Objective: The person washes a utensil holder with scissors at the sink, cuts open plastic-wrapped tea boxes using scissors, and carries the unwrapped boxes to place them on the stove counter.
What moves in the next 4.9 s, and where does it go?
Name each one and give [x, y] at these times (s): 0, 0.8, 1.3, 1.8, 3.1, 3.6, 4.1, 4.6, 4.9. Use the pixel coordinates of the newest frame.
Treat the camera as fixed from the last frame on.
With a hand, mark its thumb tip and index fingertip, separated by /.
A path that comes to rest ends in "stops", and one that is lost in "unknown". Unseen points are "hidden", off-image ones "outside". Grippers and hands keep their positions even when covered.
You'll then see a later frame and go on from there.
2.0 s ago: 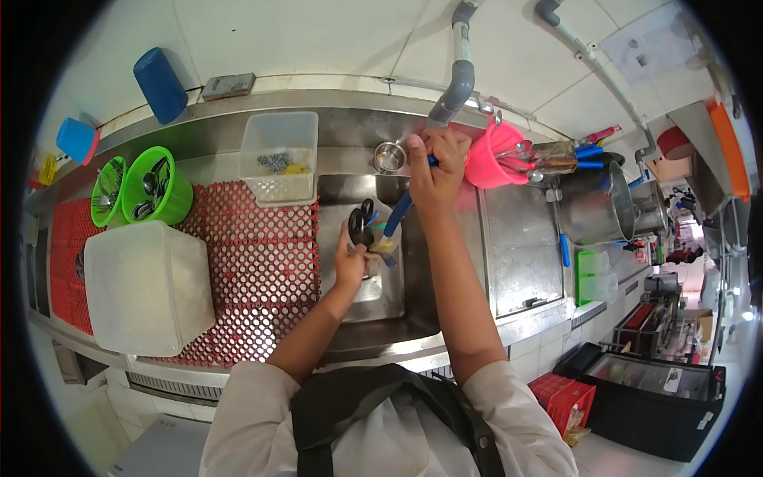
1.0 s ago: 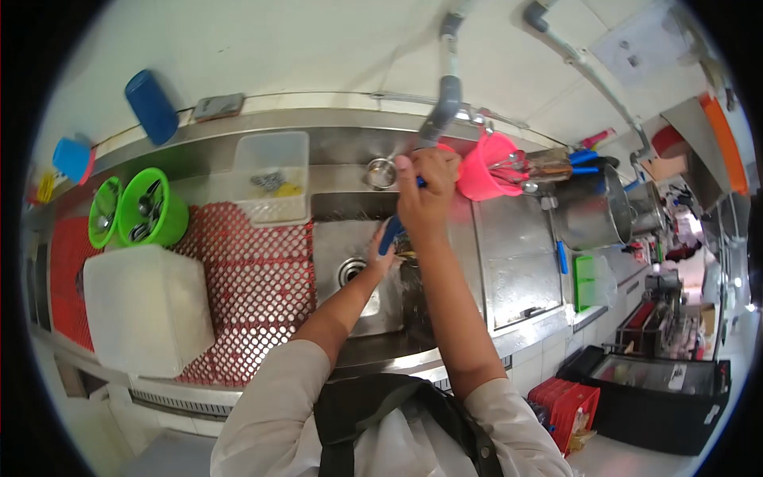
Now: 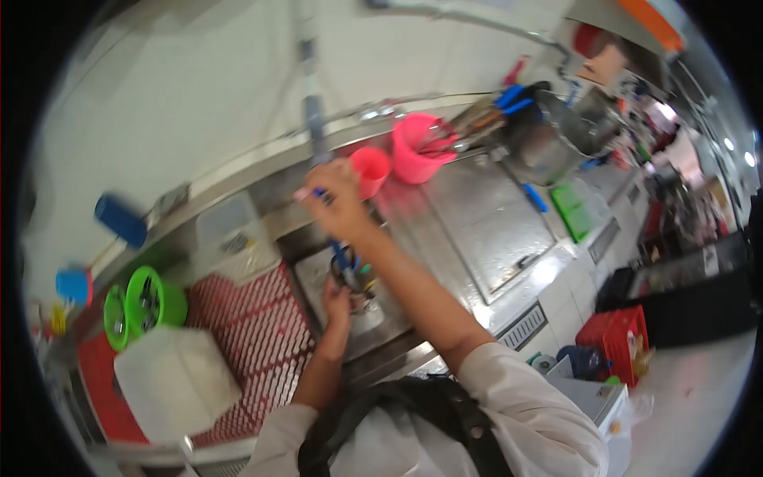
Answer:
clear plastic pitcher (utensil holder): [354, 274] [341, 285] [345, 286] [345, 285] [346, 285] [361, 320] [567, 329] [651, 297] [664, 243]
black-handled scissors: [343, 272] [329, 277] [333, 278] [333, 277] [335, 278] [350, 313] [571, 314] [654, 285] [666, 235]
left hand: [346, 286]/[332, 271] [336, 297]/[318, 280] [339, 299]/[324, 279] [340, 298]/[325, 278] [342, 298]/[329, 279] [348, 333]/[333, 306] [546, 336]/[547, 300] [642, 291]/[638, 277] [654, 237]/[652, 226]
right hand: [300, 198]/[311, 194] [308, 198]/[310, 192] [308, 199]/[312, 192] [306, 199]/[311, 192] [301, 195]/[310, 190] [356, 229]/[375, 192] [513, 405]/[504, 399] [578, 354]/[575, 352] [599, 321]/[595, 323]

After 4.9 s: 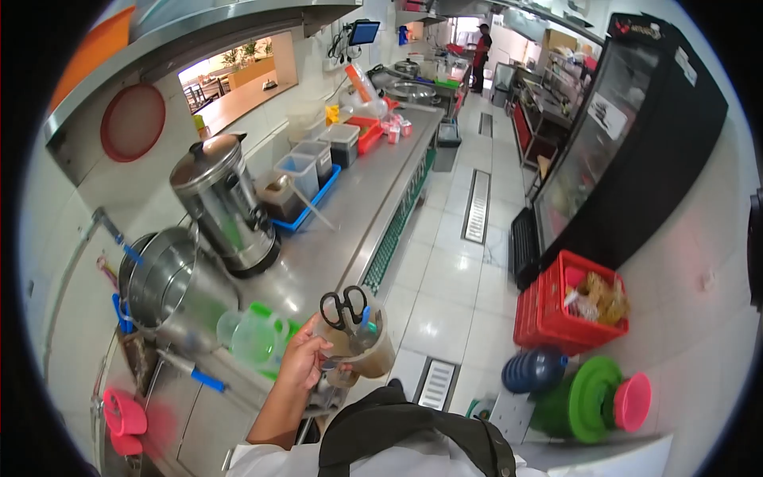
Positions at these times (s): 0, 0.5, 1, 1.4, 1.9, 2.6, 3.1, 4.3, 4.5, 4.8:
clear plastic pitcher (utensil holder): [359, 337] [327, 110] [283, 118] [285, 135] [285, 155] stops
black-handled scissors: [348, 317] [307, 99] [271, 111] [283, 124] [285, 144] [316, 108] [341, 82] [288, 134] [310, 99] [380, 111]
red and white tea box: hidden [393, 135] [393, 135] [393, 135] [393, 135] [393, 135] [408, 129] [364, 190] [352, 179] [354, 155]
left hand: [327, 344]/[329, 307] [305, 106]/[298, 101] [269, 111]/[265, 107] [276, 132]/[274, 129] [276, 152]/[276, 147] [342, 96]/[335, 98] [421, 102]/[404, 97] [370, 142]/[348, 150] [356, 133]/[341, 141] [369, 117]/[353, 118]
right hand: [443, 417]/[443, 418] [485, 297]/[484, 302] [461, 180]/[461, 183] [436, 178]/[438, 182] [432, 178]/[433, 180] [421, 127]/[421, 125] [412, 106]/[407, 103] [290, 122]/[286, 121] [322, 93]/[319, 85] [393, 105]/[391, 116]

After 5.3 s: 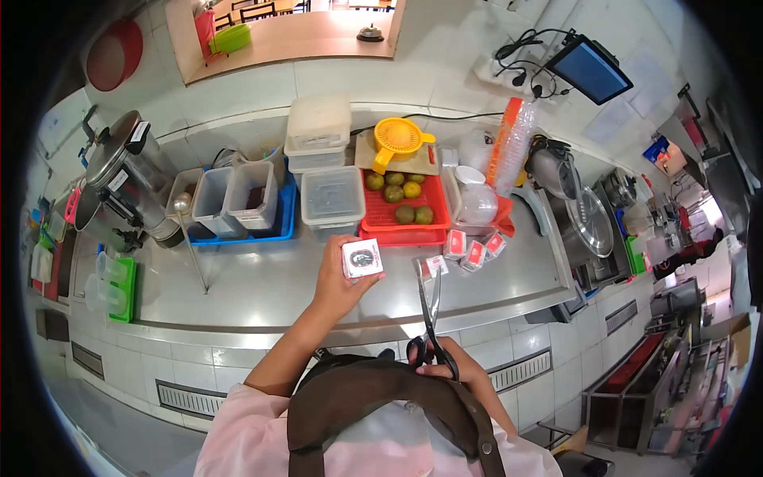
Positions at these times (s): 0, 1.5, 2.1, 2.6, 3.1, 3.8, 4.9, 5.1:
black-handled scissors: [429, 328] [373, 281] [371, 285] [360, 277] stops
red and white tea box: [361, 259] [329, 251] [345, 307] [354, 321] [343, 321] [357, 331] [350, 292] [357, 288]
clear plastic wrapper: hidden hidden hidden hidden hidden [343, 306] [337, 272] [336, 265]
left hand: [382, 275]/[357, 244] [344, 269]/[322, 235] [351, 318]/[334, 296] [352, 320]/[351, 303] [331, 321]/[331, 314] [295, 288]/[289, 292] [379, 302]/[380, 308] [327, 253]/[335, 254]
right hand: [419, 375]/[413, 358] [384, 318]/[384, 304] [382, 307]/[396, 295] [359, 316]/[348, 307] [339, 331]/[337, 313] [355, 337]/[356, 310] [349, 301]/[352, 284] [349, 294]/[357, 266]

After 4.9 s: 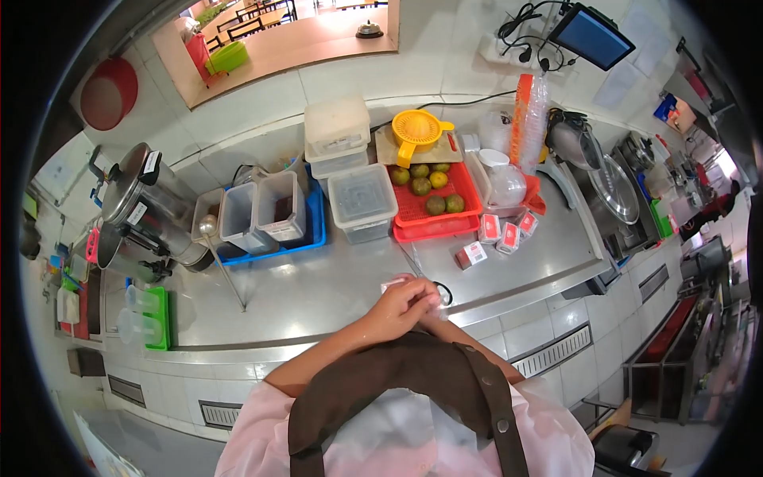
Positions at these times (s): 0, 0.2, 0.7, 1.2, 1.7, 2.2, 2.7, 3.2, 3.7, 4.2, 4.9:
red and white tea box: [395, 290] [402, 286] [403, 296] [383, 316] [363, 298] [347, 288] [347, 288] [329, 284] [285, 289] stops
red and white tea box: [471, 255] [471, 255] [471, 255] [471, 255] [471, 255] [471, 255] [471, 255] [471, 255] [452, 252] [453, 253] [381, 265]
clear plastic wrapper: [380, 272] [378, 265] [388, 286] [398, 308] [392, 300] [368, 288] [411, 288] [470, 274] stops
square clear lidded container: [361, 199] [361, 199] [361, 199] [361, 199] [361, 199] [361, 199] [361, 199] [361, 199] [361, 199] [355, 196] [345, 203]
left hand: [431, 297]/[432, 303] [369, 254]/[377, 255] [370, 274]/[404, 282] [374, 291]/[397, 302] [353, 296]/[368, 289] [316, 275]/[316, 266] [405, 302]/[403, 289] [339, 292]/[319, 268] [342, 272]/[323, 241] [382, 224]/[393, 207] [375, 279]/[377, 255]
right hand: [394, 300]/[394, 282] [395, 293]/[399, 264] [401, 292]/[402, 277] [406, 326]/[407, 317] [400, 293]/[398, 295] [385, 278]/[386, 271] [431, 287]/[433, 275] [484, 271]/[503, 256] [462, 247]/[470, 232] [452, 253]/[468, 235] [418, 279]/[420, 260]

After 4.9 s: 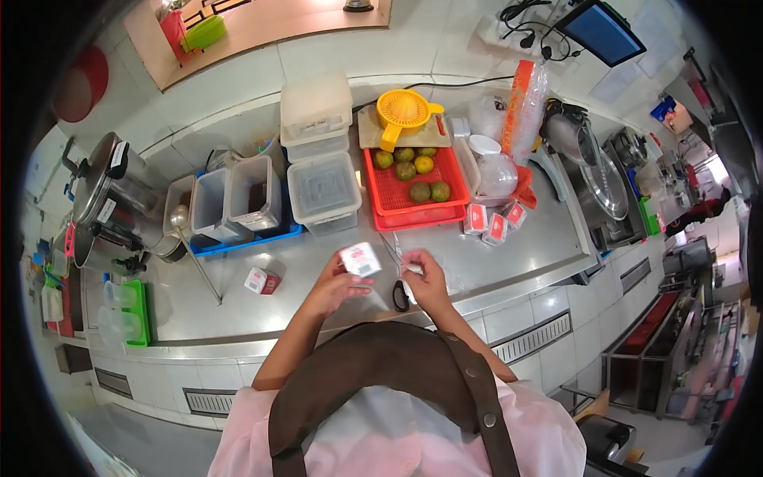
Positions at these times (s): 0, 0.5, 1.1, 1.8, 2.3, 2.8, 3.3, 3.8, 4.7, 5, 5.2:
black-handled scissors: [399, 268] [403, 273] [394, 279] [364, 323] [364, 318] [376, 302] [395, 285] hidden hidden hidden [393, 270]
red and white tea box: [360, 261] [346, 283] [314, 263] [296, 252] [293, 246] [317, 259] [305, 266] [328, 271] stops
left hand: [354, 279]/[356, 251] [332, 279]/[350, 267] [283, 272]/[316, 259] [255, 242]/[275, 233] [253, 238]/[268, 226] [298, 254]/[303, 244] [275, 251]/[290, 247] [315, 263]/[311, 255] [325, 260]/[326, 258] [327, 268]/[325, 260] [337, 277]/[327, 262]
right hand: [401, 278]/[403, 257] [408, 303]/[420, 285] [404, 305]/[408, 300] [374, 375]/[373, 355] [371, 366]/[374, 352] [378, 362]/[370, 338] [393, 310]/[410, 299] [363, 311]/[365, 295] [360, 290]/[358, 288] [360, 295]/[360, 288] [358, 299]/[362, 290]

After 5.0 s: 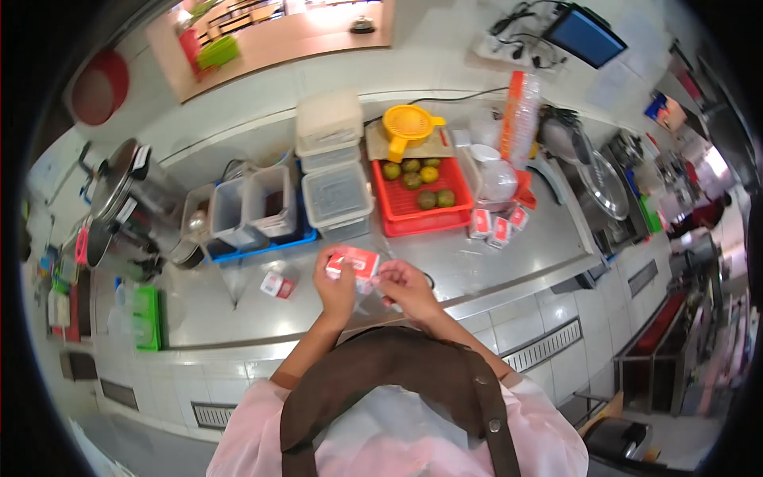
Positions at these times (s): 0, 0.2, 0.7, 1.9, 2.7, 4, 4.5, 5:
red and white tea box: [354, 266] [354, 264] [368, 260] [362, 255] [361, 270] [307, 265] [253, 268] [262, 278]
clear plastic wrapper: [380, 280] hidden hidden [393, 269] [402, 254] [481, 274] [475, 270] [475, 270]
left hand: [345, 257]/[343, 251] [354, 266]/[344, 254] [349, 249]/[350, 249] [337, 238]/[365, 239] [346, 276]/[375, 251] [290, 259]/[301, 245] [257, 275]/[237, 266] [269, 288]/[237, 281]
right hand: [376, 281]/[375, 275] [373, 286]/[377, 279] [380, 299]/[393, 304] [380, 276]/[389, 263] [421, 245]/[420, 250] [501, 264]/[504, 266] [508, 264]/[521, 254] [485, 235]/[501, 225]

